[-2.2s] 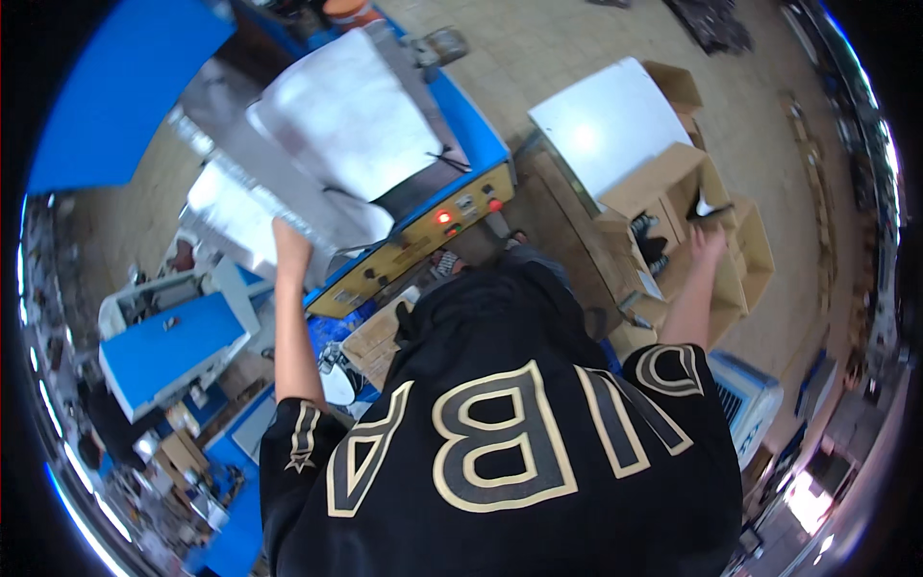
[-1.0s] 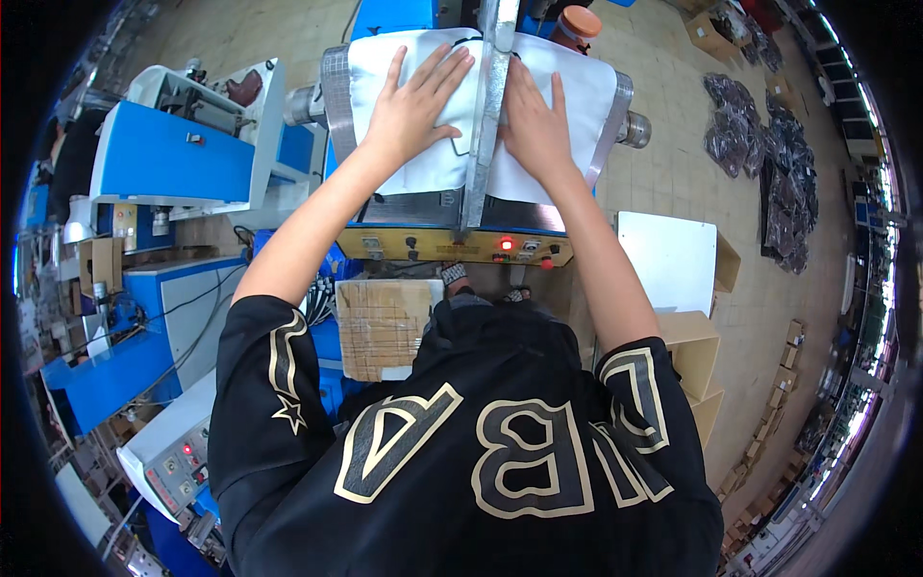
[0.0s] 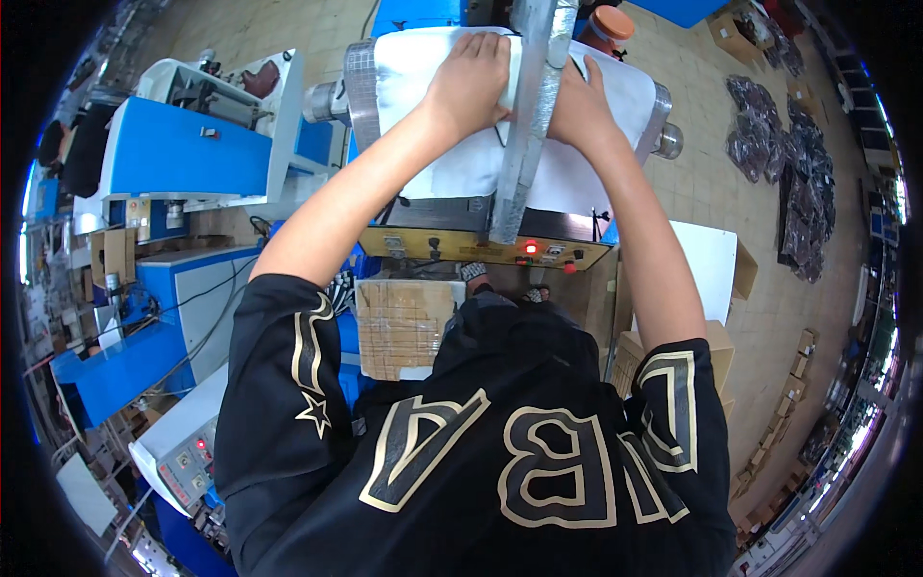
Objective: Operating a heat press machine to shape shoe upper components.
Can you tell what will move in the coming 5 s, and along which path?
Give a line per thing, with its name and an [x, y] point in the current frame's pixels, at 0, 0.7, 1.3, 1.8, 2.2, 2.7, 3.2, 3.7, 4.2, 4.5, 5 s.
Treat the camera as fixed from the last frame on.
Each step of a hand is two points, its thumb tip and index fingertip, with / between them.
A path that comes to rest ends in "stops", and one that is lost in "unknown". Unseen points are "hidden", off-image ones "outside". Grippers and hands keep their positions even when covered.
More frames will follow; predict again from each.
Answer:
white-lined black shoe upper: [519, 87] [514, 72] [513, 69] [512, 66] [514, 69] [515, 65] [515, 68] [516, 70] [515, 61] [515, 55] hidden
left hand: [497, 99]/[504, 47] [494, 111]/[493, 59] [497, 105]/[501, 71] [493, 103]/[504, 61] [495, 104]/[502, 67] [494, 108]/[498, 72] [497, 76]/[494, 66] [490, 47]/[482, 49] [502, 44]/[490, 53] [501, 57]/[496, 45] [468, 158]/[468, 125]
right hand: [534, 126]/[534, 50] [531, 115]/[526, 51] [534, 112]/[523, 58] [530, 107]/[519, 56] [532, 111]/[522, 60] [533, 110]/[527, 59] [546, 85]/[548, 54] [546, 47]/[541, 57] [547, 48]/[545, 57] [548, 52]/[544, 52] [601, 153]/[586, 145]

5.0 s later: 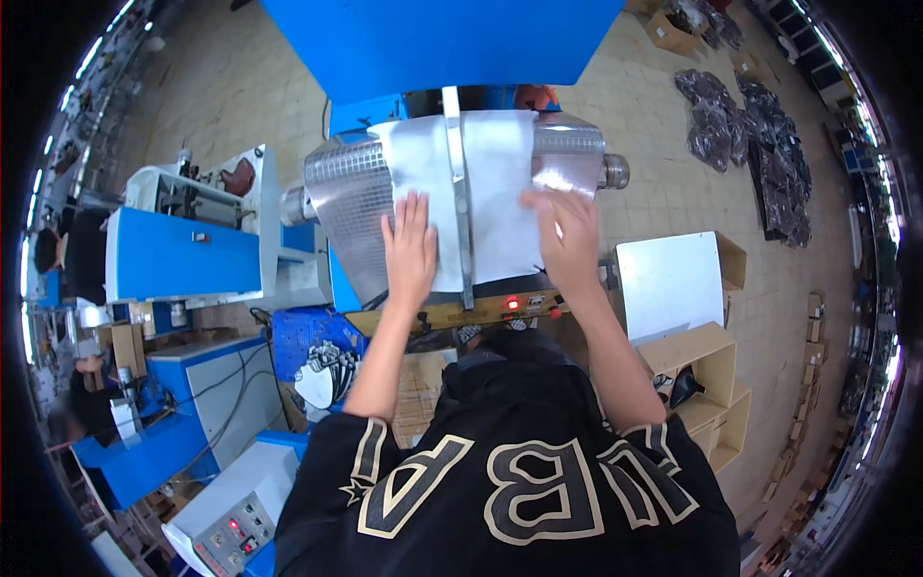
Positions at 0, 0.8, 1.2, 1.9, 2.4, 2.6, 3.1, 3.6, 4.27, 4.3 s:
bunch of black-and-white shoe uppers: hidden [683, 445] [683, 445] [660, 431] [675, 461] [659, 482] [646, 429] [663, 452] [617, 308] [609, 303]
left hand: [431, 234]/[425, 202] [473, 338]/[469, 341] [513, 354]/[502, 351] [534, 376]/[521, 367] [537, 382]/[523, 372] [535, 383]/[521, 374] [526, 390]/[514, 380] [514, 401]/[500, 394] [488, 379]/[484, 378] [480, 379]/[478, 378]
right hand: [543, 207]/[529, 201] [791, 574]/outside [751, 485]/[738, 478] [644, 434]/[655, 449] [655, 472]/[661, 474] [644, 472]/[642, 474] [633, 437]/[641, 437] [647, 463]/[649, 468] [616, 315]/[620, 315] [610, 305]/[614, 306]

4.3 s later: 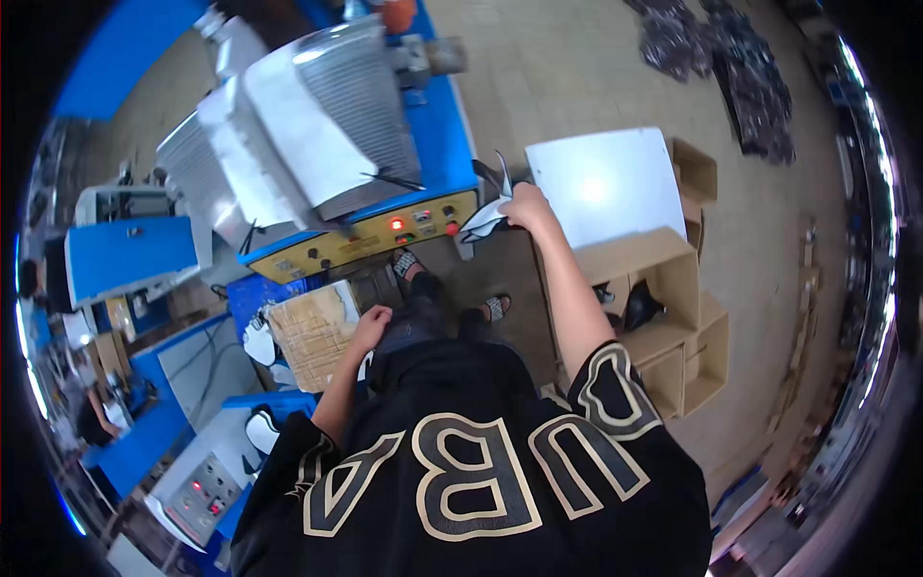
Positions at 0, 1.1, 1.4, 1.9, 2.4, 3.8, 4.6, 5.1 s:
bunch of black-and-white shoe uppers: [487, 206] [428, 148] stops
white-lined black shoe upper: hidden [481, 162] [494, 172] [469, 149] [404, 172] [260, 215] [294, 254] [295, 267]
left hand: [391, 315]/[393, 314] [363, 278]/[363, 279] [258, 514]/[333, 503] [139, 524]/[180, 526] [98, 468]/[146, 465] [214, 221]/[226, 204] [269, 233]/[271, 205] [264, 240]/[271, 229]
right hand: [506, 212]/[516, 213] [486, 160]/[478, 158] [521, 178]/[517, 164] [505, 155]/[504, 137] [442, 166]/[438, 141] [298, 186]/[305, 148] unknown

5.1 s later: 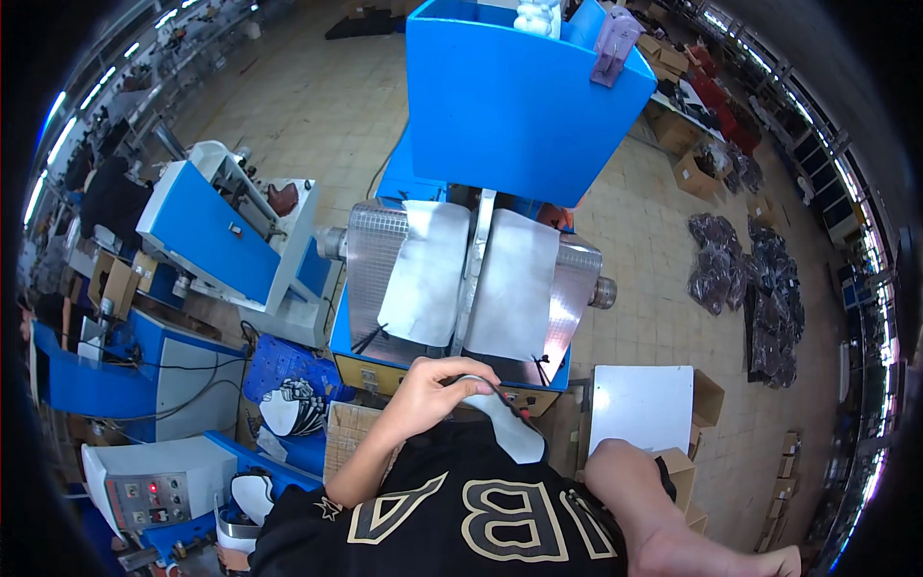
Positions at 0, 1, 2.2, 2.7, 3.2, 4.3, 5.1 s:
white-lined black shoe upper: hidden [562, 271] [601, 501] [619, 498] hidden hidden hidden
white-lined black shoe upper: [505, 420] [367, 367] [363, 395] [442, 380] [465, 283] [476, 253] [474, 243]
left hand: [484, 386]/[491, 380] [358, 336]/[354, 332] [355, 361]/[353, 360] [420, 355]/[420, 344] [464, 249]/[463, 247] [458, 275]/[470, 222] [459, 274]/[466, 224]

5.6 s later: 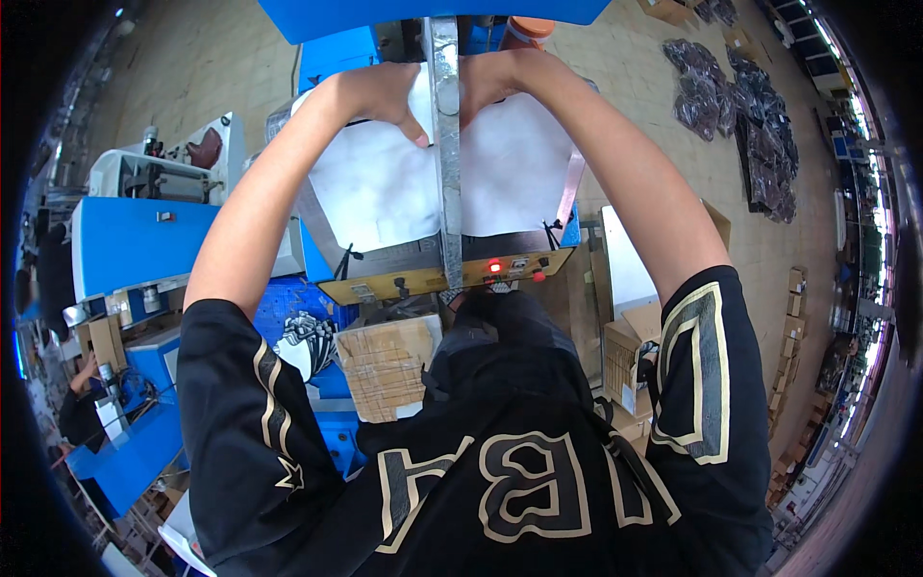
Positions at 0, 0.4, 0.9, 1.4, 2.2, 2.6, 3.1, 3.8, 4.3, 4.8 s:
left hand: [414, 146]/[417, 89] [416, 148]/[426, 91] [416, 146]/[427, 90] [416, 148]/[418, 93] [411, 78]/[402, 88] [403, 83]/[393, 91] [403, 79]/[396, 81] [410, 203]/[392, 169] [408, 346]/[406, 352] [408, 312]/[407, 326]
right hand: [456, 141]/[437, 82] [454, 138]/[437, 81] [460, 134]/[440, 77] [457, 134]/[441, 75] [449, 77]/[450, 83] [457, 74]/[460, 85] [453, 69]/[458, 76] [558, 181]/[556, 153] [557, 230]/[563, 226] [538, 200]/[538, 208]

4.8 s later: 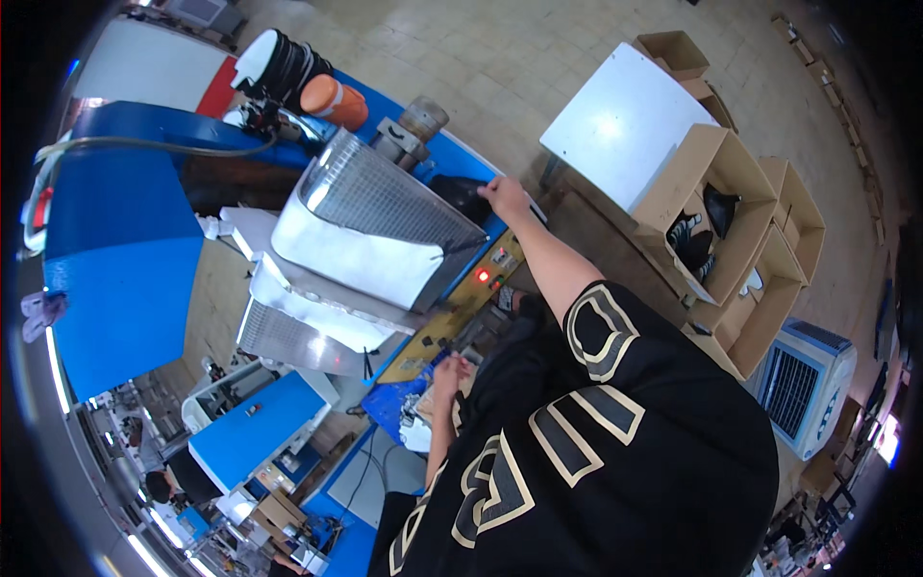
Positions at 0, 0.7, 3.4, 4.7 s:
white-lined black shoe upper: [470, 198] [531, 209] [451, 331] [423, 370]
left hand: [455, 352]/[465, 363] [468, 335]/[473, 333] outside [392, 359]/[400, 349]
right hand: [480, 190]/[489, 194] [554, 200]/[556, 202] [456, 326]/[450, 295] [434, 346]/[432, 331]

